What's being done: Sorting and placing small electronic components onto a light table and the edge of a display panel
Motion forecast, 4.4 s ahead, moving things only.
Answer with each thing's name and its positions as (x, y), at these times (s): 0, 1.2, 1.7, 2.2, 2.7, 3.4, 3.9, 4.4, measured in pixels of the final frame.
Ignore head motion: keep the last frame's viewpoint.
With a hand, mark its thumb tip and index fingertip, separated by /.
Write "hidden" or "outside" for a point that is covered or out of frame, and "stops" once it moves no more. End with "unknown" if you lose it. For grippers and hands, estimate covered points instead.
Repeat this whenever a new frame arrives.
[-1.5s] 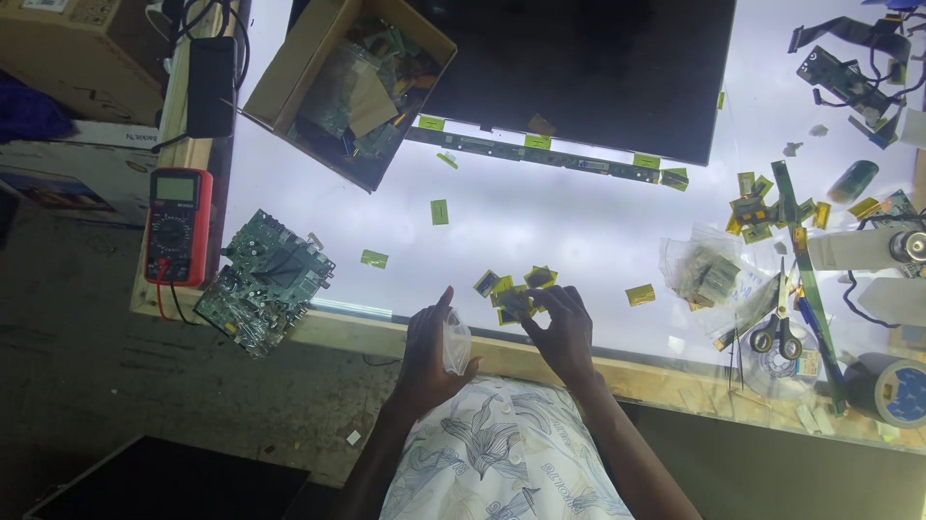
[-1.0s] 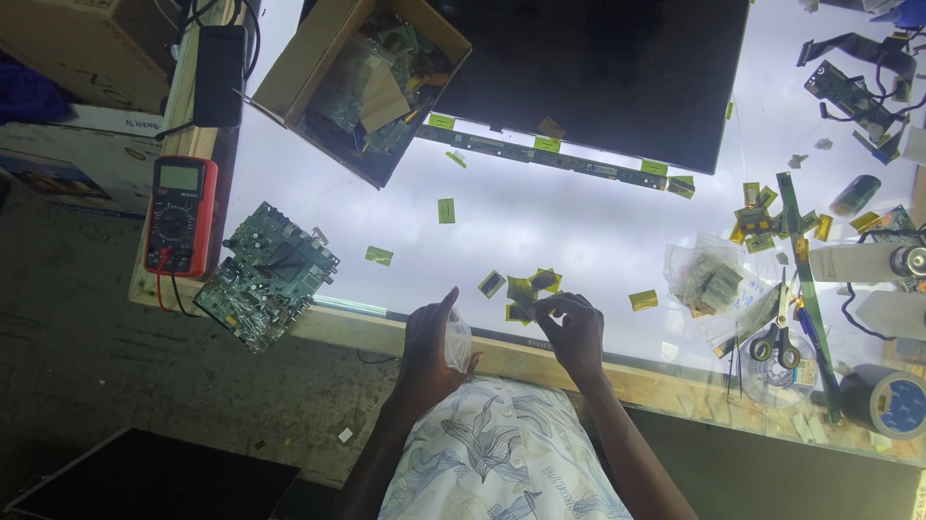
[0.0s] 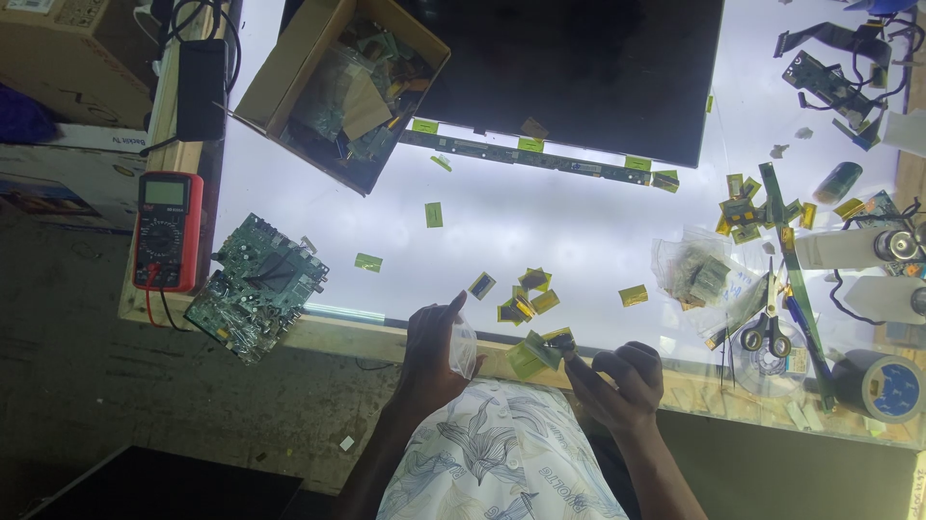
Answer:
small clear plastic bag: (463, 348) (483, 359) (487, 355) (494, 356) (440, 344) (452, 328) (463, 332) (443, 334)
bunch of green and dark flex films: (540, 351) (528, 349) (521, 345) (504, 352) hidden hidden hidden hidden
dark flex film chip: (482, 286) (482, 286) (482, 286) (482, 286) (482, 286) (485, 300) (473, 337) hidden
left hand: (483, 359)/(462, 297) (491, 376)/(488, 302) (508, 367)/(490, 300) (517, 364)/(499, 309) (475, 355)/(438, 297) (476, 338)/(444, 282) (477, 337)/(461, 283) (471, 352)/(440, 292)
right hand: (577, 349)/(571, 361) (565, 349)/(566, 358) (549, 352)/(552, 363) (526, 357)/(533, 369) (508, 305)/(515, 291) (477, 315)/(497, 286) (473, 337)/(480, 327) (521, 323)/(536, 308)

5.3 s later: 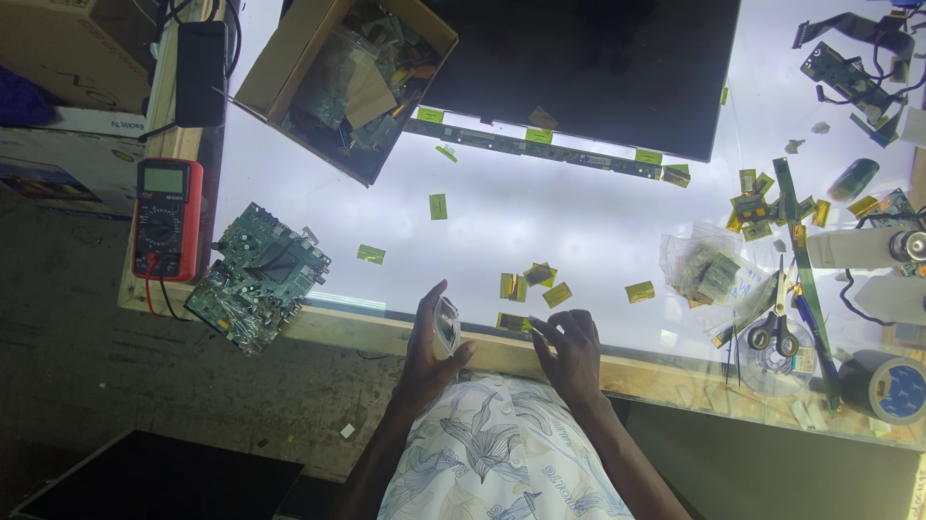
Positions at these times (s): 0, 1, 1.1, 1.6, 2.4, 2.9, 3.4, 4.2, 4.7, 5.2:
small clear plastic bag: (446, 328) (449, 330) (449, 330) (455, 331) (470, 339) (463, 336) (473, 339) (460, 333) (472, 334) (470, 336)
dark flex film chip with yellow edges: (509, 322) (509, 321) (509, 321) (509, 321) (509, 321) (510, 324) (481, 336) hidden hidden hidden
green flex film chip: (524, 325) (542, 329) (542, 329) (537, 330) (494, 319) (488, 306) (488, 306) (489, 310) (486, 334) hidden
left hand: (473, 347)/(443, 286) (478, 351)/(446, 284) (478, 349)/(446, 284) (479, 350)/(451, 287) (481, 356)/(470, 291) (477, 350)/(460, 286) (483, 350)/(476, 290) (476, 347)/(452, 284) (476, 348)/(470, 285) (480, 349)/(468, 288)
right hand: (533, 332)/(531, 323) (556, 340)/(556, 325) (558, 340)/(558, 327) (544, 339)/(545, 330) (518, 326)/(519, 312) (513, 331)/(517, 324) (482, 348)/(482, 332) (500, 311)/(501, 315) (491, 337)/(499, 350) (518, 294)/(523, 277)

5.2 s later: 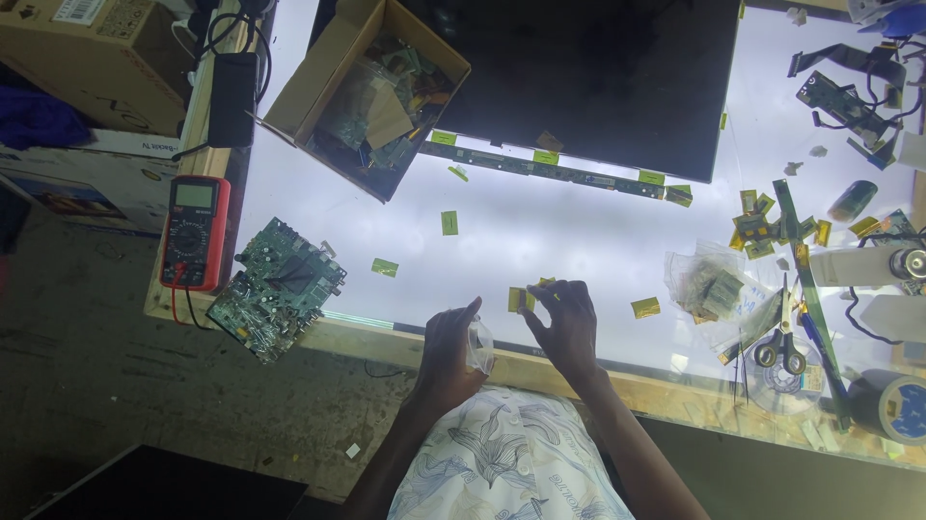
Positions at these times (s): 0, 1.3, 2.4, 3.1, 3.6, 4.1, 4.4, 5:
yellow flex film chip: (517, 299) (515, 332) hidden hidden hidden hidden hidden hidden
yellow flex film chip: (528, 300) (528, 300) (537, 315) (495, 338) hidden hidden hidden hidden
yellow-green flex film chip: (550, 288) (550, 288) (550, 288) (550, 288) (550, 288) (551, 308) (539, 355) (496, 348)
right hand: (526, 306)/(531, 290) (528, 330)/(529, 342) (543, 314)/(541, 320) (494, 348)/(502, 351) (550, 296)/(558, 276) (550, 311)/(555, 315) (550, 356)/(550, 363) (525, 354)/(514, 355)

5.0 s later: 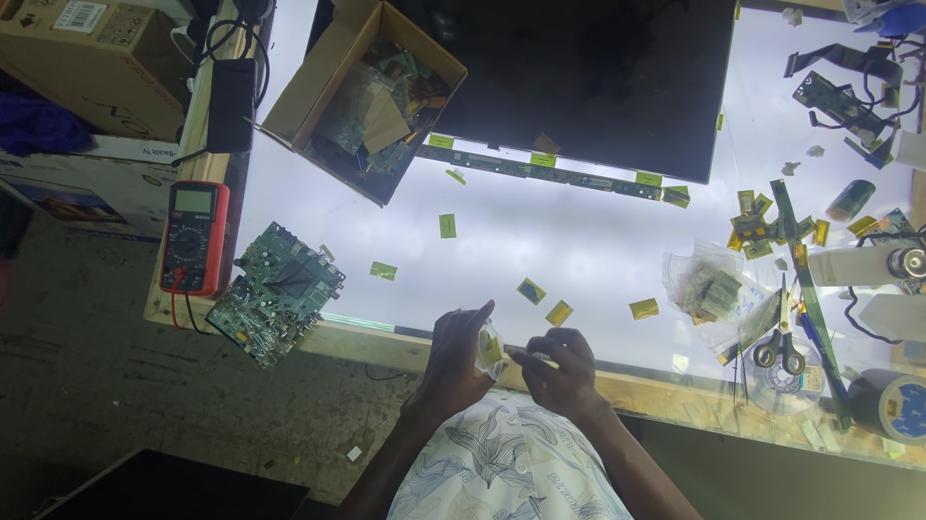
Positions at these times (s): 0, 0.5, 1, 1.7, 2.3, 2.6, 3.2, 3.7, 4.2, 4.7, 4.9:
small clear plastic bag: (491, 352) (480, 344) (492, 348) (481, 346) (484, 346) (485, 346) (482, 346) (486, 347) (495, 350) (508, 360) (500, 369)
dark green flex film chip: (531, 292) (531, 291) (522, 349) hidden hidden hidden hidden hidden hidden hidden hidden
amber flex film chip: (558, 313) (558, 313) (558, 313) (558, 313) (561, 317) (567, 328) (571, 337) (560, 336) (515, 358) hidden hidden
left hand: (501, 366)/(491, 303) (502, 363)/(478, 297) (499, 364)/(493, 298) (504, 364)/(481, 298) (503, 365)/(483, 299) (504, 363)/(485, 298) (501, 363)/(482, 298) (505, 364)/(485, 300) (509, 361)/(496, 304) (500, 379)/(530, 334) (497, 377)/(505, 353)
right hand: (524, 357)/(513, 358) (536, 298)/(542, 299) (538, 349)/(534, 358) (560, 328)/(579, 309) (569, 327)/(572, 335) (574, 344)/(578, 348) (580, 358)/(583, 356) (570, 357)/(573, 356) (510, 364)/(509, 363) (521, 351)/(520, 330) (523, 364)/(533, 371)

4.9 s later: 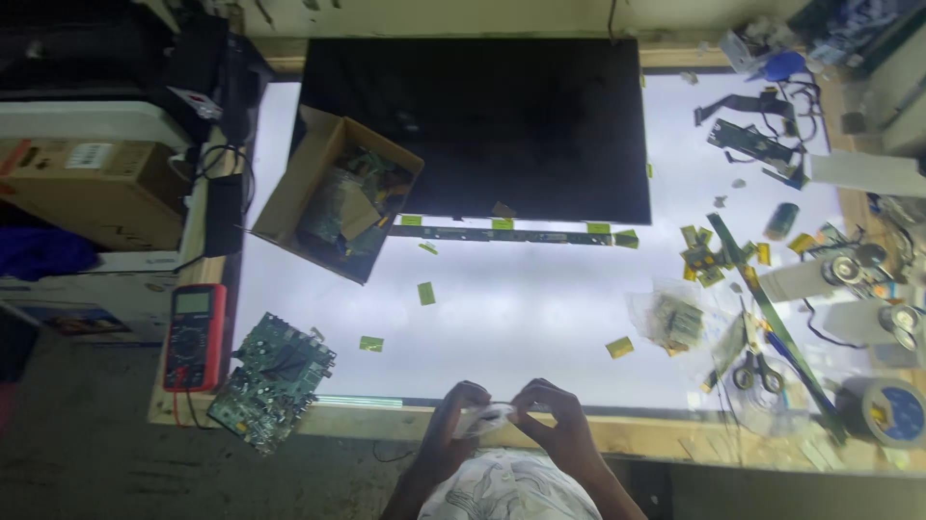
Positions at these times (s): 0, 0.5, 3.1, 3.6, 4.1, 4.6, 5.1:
small clear plastic bag: (485, 419) (493, 408) hidden hidden (446, 342) (377, 168) (377, 168)
left hand: (482, 427)/(488, 403) (471, 402)/(471, 405) unknown

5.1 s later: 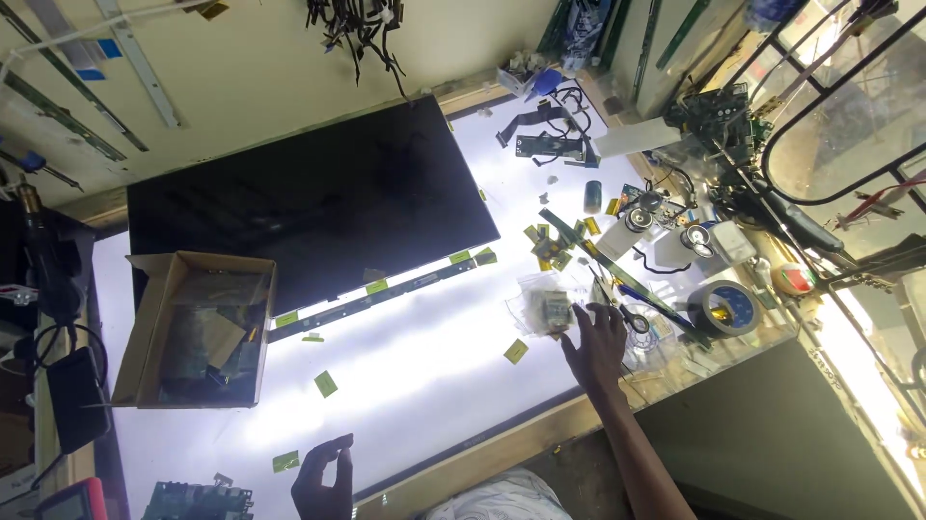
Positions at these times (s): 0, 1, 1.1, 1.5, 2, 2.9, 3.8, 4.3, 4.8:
clear bag with blue writing: (551, 309) (466, 409) (462, 412) (455, 415) (451, 423) (438, 418) (431, 454) (441, 454) (446, 459)
left hand: (342, 449)/(350, 440) (434, 438)/(438, 413) (434, 437)/(439, 430) (429, 440)/(430, 437) (425, 429)/(431, 421) (407, 424)/(389, 404) (451, 461)/(447, 462) (440, 459)/(439, 467) (428, 455)/(433, 462)
right hand: (565, 334)/(576, 308) (476, 408)/(465, 402) (470, 410)/(459, 406) (466, 414)/(458, 409) (460, 422)/(446, 413) (460, 441)/(471, 456) (441, 455)/(442, 465) (444, 458)/(443, 462) (439, 466)/(446, 470)

